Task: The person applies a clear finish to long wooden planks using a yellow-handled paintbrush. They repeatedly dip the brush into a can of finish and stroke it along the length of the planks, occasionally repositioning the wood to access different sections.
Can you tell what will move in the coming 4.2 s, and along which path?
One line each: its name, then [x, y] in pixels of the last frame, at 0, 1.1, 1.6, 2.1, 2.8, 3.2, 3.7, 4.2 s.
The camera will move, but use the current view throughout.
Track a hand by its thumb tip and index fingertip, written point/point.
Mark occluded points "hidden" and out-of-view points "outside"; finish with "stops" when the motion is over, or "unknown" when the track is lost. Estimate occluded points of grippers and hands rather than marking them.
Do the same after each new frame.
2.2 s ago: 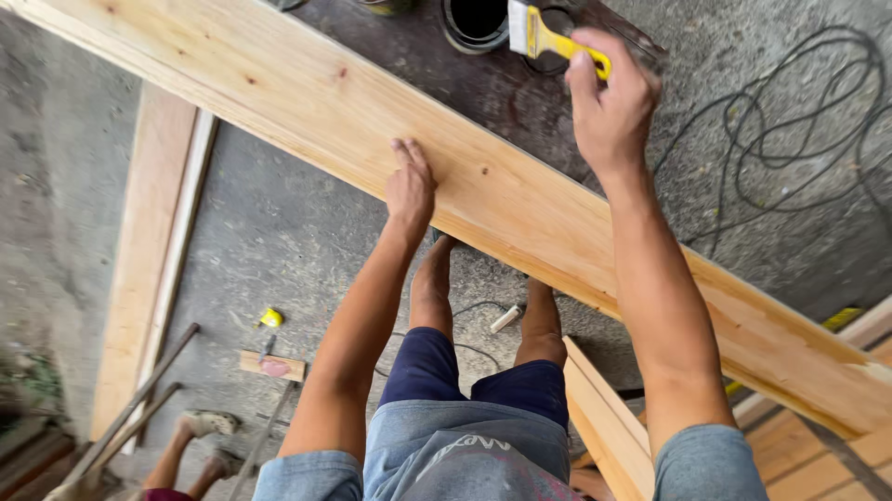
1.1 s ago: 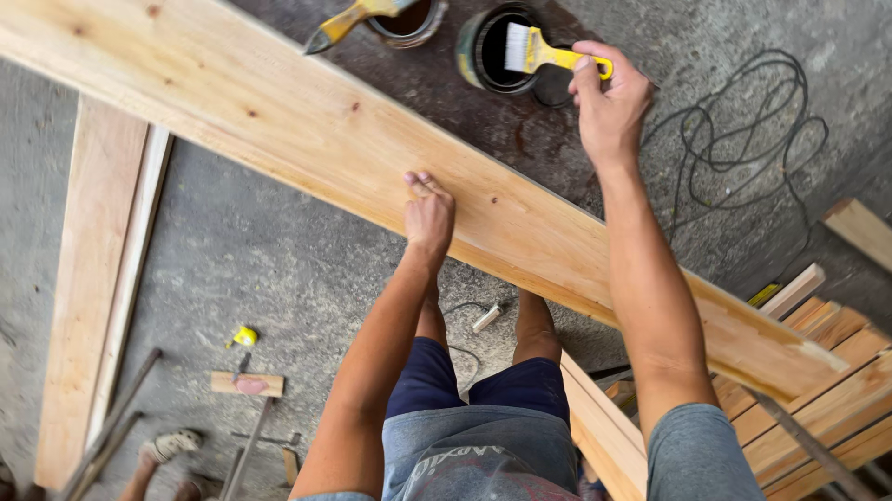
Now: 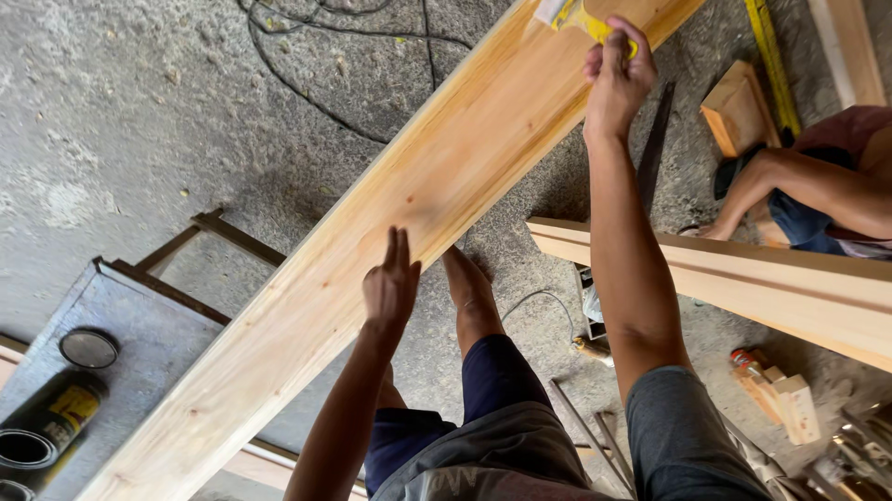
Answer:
yellow-handled paintbrush with white bristles: [585, 19] hidden hidden hidden outside outside outside outside
left hand: [412, 266]/[394, 233] [422, 242]/[415, 209] [422, 241]/[413, 209] [424, 244]/[416, 213] [439, 225]/[423, 203] [493, 169]/[489, 120] [485, 174]/[483, 127] [484, 180]/[483, 130]

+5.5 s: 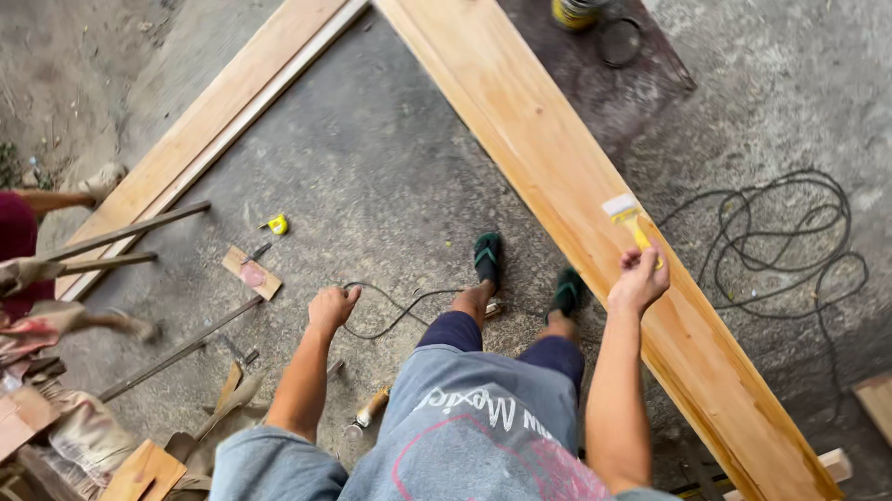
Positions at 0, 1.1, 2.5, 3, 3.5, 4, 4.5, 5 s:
yellow-handled paintbrush with white bristles: [633, 227] outside outside outside outside outside outside outside
left hand: [364, 289]/[349, 301] [242, 145]/[245, 145] [133, 87]/[137, 88] outside/[20, 0] outside outside outside outside
right hand: [651, 248]/[647, 240] outside outside outside outside outside outside outside

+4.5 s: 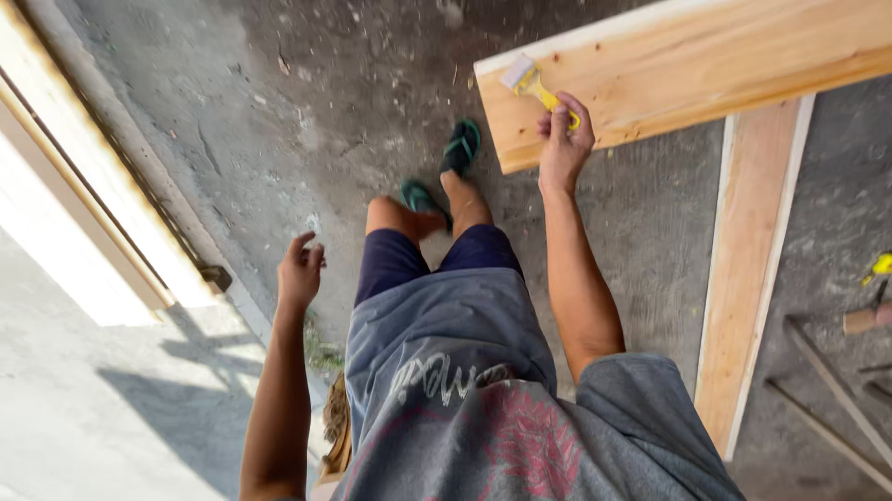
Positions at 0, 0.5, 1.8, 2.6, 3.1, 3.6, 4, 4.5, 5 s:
yellow-handled paintbrush with white bristles: [538, 90] [553, 87] [632, 71] [638, 73] [657, 70] [767, 38] outside outside outside
left hand: [319, 250]/[314, 239] [351, 177]/[351, 167] [440, 174]/[443, 158] [563, 170]/[559, 131] [592, 149]/[588, 102] [610, 138]/[608, 90] [691, 121]/[690, 69] [737, 110]/[739, 56] [723, 105]/[729, 63]
right hand: [563, 111]/[561, 101] [562, 108]/[563, 100] [632, 94]/[633, 87] [656, 92]/[655, 83] [685, 80]/[683, 72] [784, 57]/[783, 51] outside outside outside

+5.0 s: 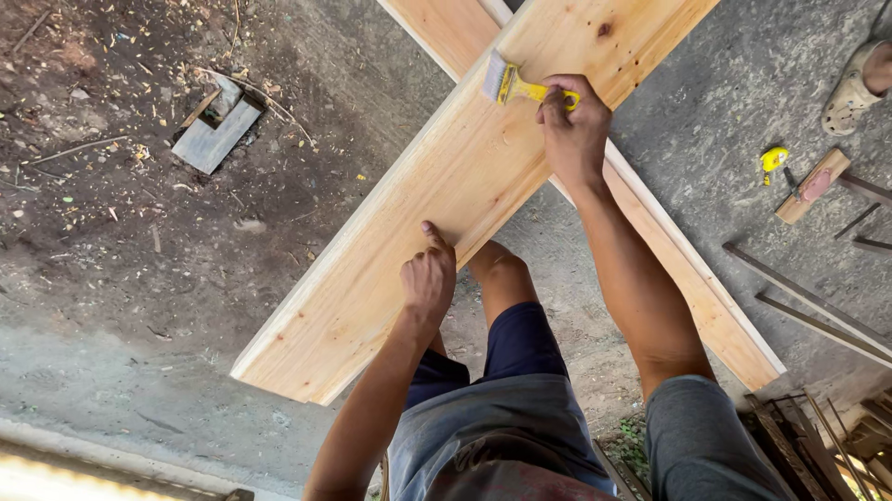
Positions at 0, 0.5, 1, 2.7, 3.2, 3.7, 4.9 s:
yellow-handled paintbrush with white bristles: [527, 88] outside hidden [218, 368] [219, 380] [213, 379] [596, 214]
left hand: [441, 254]/[419, 223] [440, 266]/[413, 239] [432, 264]/[406, 234] [432, 459]/[428, 453] [432, 464]/[428, 459] [441, 462]/[437, 457] [356, 475]/[369, 479]
right hand: [566, 75]/[561, 66] outside outside [187, 374]/[189, 362] [198, 387]/[199, 376] [217, 381]/[216, 372] [625, 214]/[616, 206]

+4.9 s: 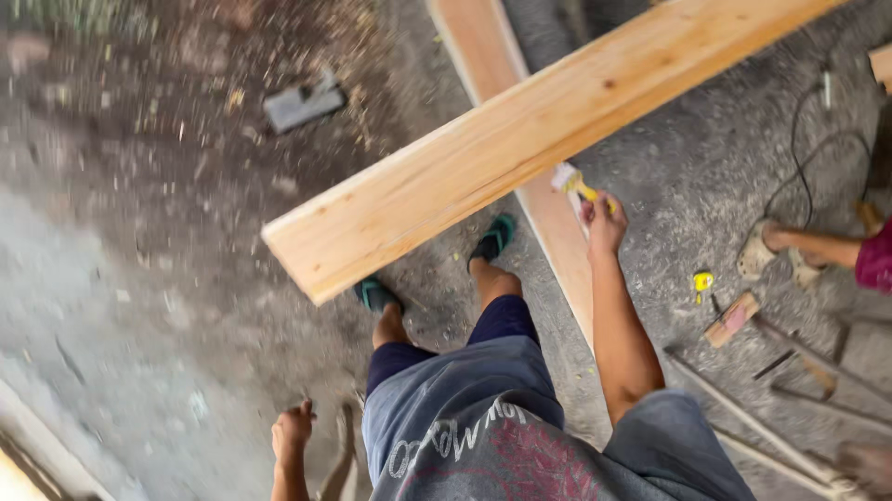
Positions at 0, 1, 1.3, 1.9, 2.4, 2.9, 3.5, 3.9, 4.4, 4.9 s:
yellow-handled paintbrush with white bristles: [583, 189] [865, 257] outside outside outside outside stops
long pale wooden plank: [725, 28] [725, 28] [725, 28] [725, 28] [725, 28] [725, 28] [725, 28] outside outside outside
left hand: [308, 393]/[314, 411] [622, 120]/[607, 94] [720, 63]/[696, 43] outside outside outside [670, 139]/[657, 146] [629, 145]/[611, 153] [595, 148]/[577, 162] [604, 135]/[578, 153]
right hand: [601, 193]/[596, 191] [834, 280]/[828, 269] outside outside outside outside outside outside outside outside

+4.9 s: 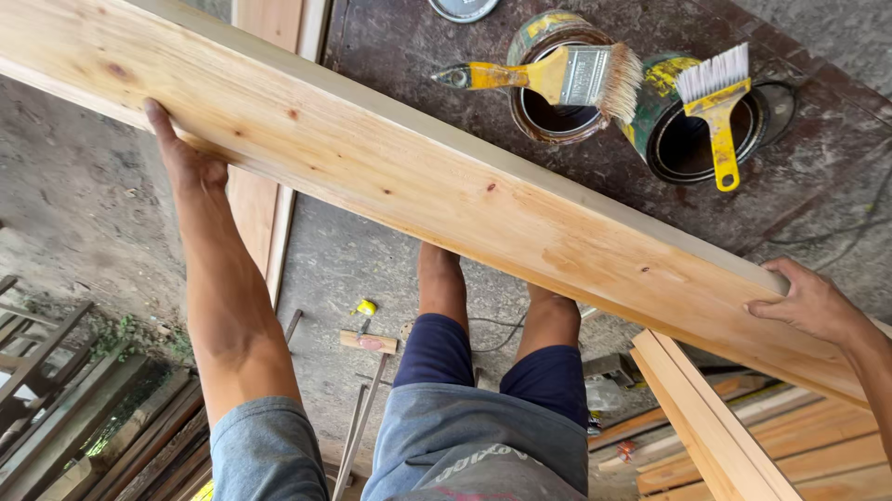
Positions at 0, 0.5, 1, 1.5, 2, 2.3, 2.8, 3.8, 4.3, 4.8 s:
yellow-handled paintbrush with white bristles: [718, 114] [718, 114] [718, 114] [718, 114] [718, 114] [718, 114] [718, 114] [718, 114] [724, 142] [817, 200]
long pale wooden plank: [495, 209] [508, 225] [501, 253] [503, 257] [554, 268] [629, 321] [650, 304] [588, 297] [539, 278] [539, 278]
left hand: [141, 106]/[173, 94] [155, 110]/[192, 84] [190, 102]/[201, 76] [136, 102]/[160, 85] [361, 300]/[344, 286] [521, 365]/[545, 340] [518, 344]/[544, 311] [504, 311]/[517, 280] [497, 302]/[509, 280] [497, 304]/[509, 280]
right hand: [749, 310]/[769, 272] [807, 366]/[854, 344] [751, 379]/[796, 376] [723, 375]/[768, 382] [694, 358]/[749, 357] [713, 369]/[780, 373] [670, 438]/[662, 438] [785, 412]/[815, 396] [709, 137]/[741, 127] [797, 213]/[809, 194]

